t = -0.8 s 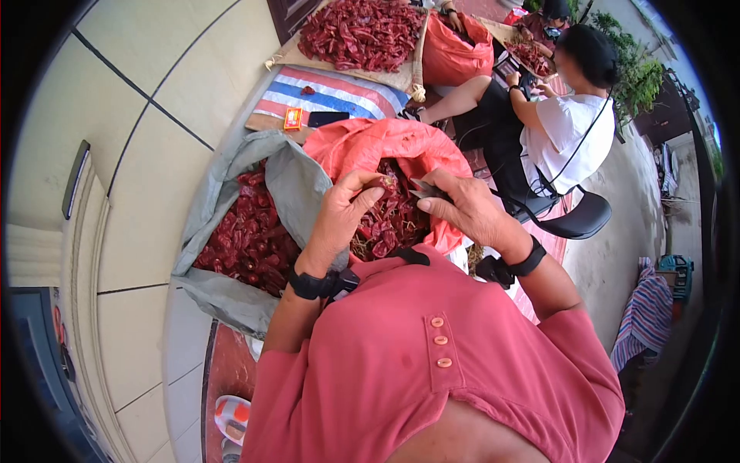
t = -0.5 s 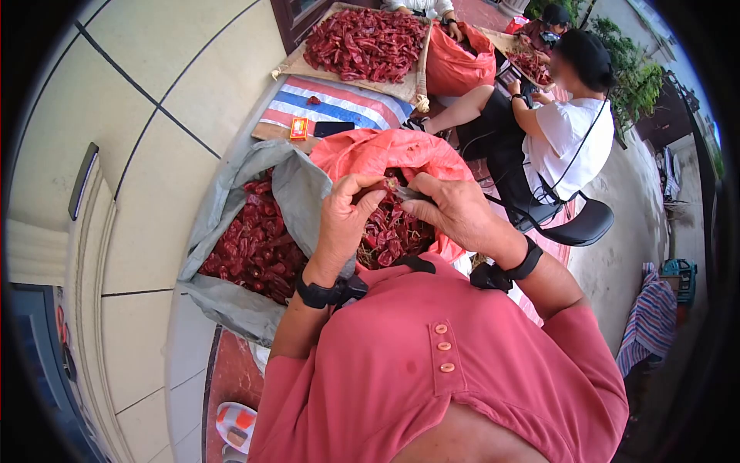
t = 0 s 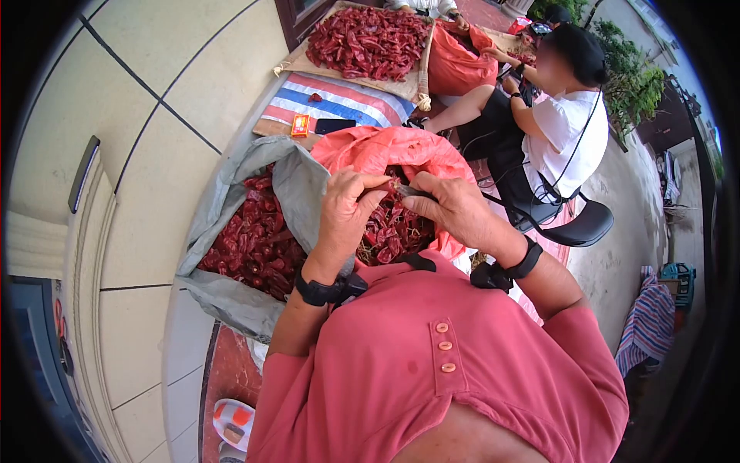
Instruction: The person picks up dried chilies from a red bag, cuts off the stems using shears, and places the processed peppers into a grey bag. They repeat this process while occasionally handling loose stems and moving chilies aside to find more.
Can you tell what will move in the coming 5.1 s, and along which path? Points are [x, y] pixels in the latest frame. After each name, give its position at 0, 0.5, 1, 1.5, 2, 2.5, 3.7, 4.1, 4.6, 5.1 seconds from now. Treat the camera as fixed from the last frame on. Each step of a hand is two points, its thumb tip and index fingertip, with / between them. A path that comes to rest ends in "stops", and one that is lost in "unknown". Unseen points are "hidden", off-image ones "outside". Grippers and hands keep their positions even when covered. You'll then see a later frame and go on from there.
dried red chili: [385, 185] [391, 186] [389, 181] [390, 183] [394, 189] [398, 195] [396, 219] [392, 199] [338, 194] hidden
left hand: [384, 191]/[382, 179] [391, 196]/[388, 187] [388, 188]/[387, 180] [390, 189]/[395, 185] [392, 194]/[401, 190] [395, 199]/[399, 195] [397, 225]/[403, 226] [388, 196]/[399, 193] [338, 204]/[346, 193] [331, 269]/[333, 256]
right hand: [409, 204]/[419, 197] [405, 193]/[408, 205] [404, 192]/[408, 201] [405, 199]/[414, 188] [406, 210]/[419, 194] [411, 208]/[424, 198] [406, 234]/[415, 219] [427, 181]/[421, 177] [489, 242]/[493, 243] [411, 234]/[410, 230]

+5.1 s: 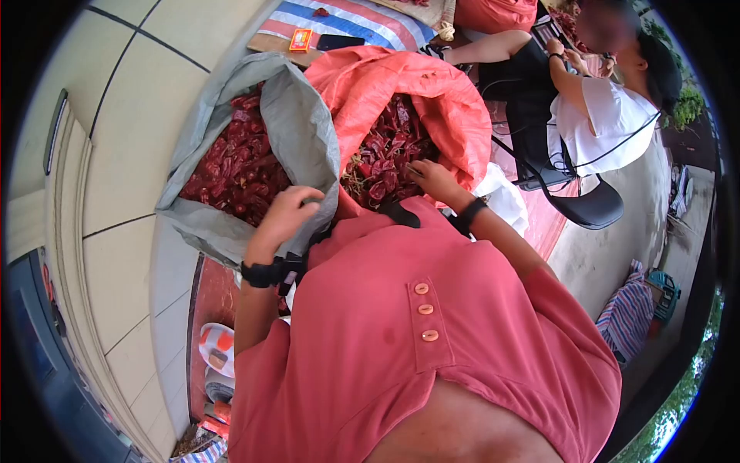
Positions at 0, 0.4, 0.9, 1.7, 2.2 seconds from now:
small metal shears: hidden hidden [409, 136] [410, 141] [436, 101]
dried red chili: hidden [389, 170] [391, 150] [386, 143] [406, 97]
left hand: [314, 208]/[318, 193] [315, 224]/[318, 214] [383, 165]/[385, 129] [386, 153]/[387, 144] [407, 107]/[408, 105]
right hand: [411, 174]/[410, 168] [389, 178]/[389, 169] [394, 157]/[398, 153] [390, 143]/[387, 140] [421, 88]/[416, 101]

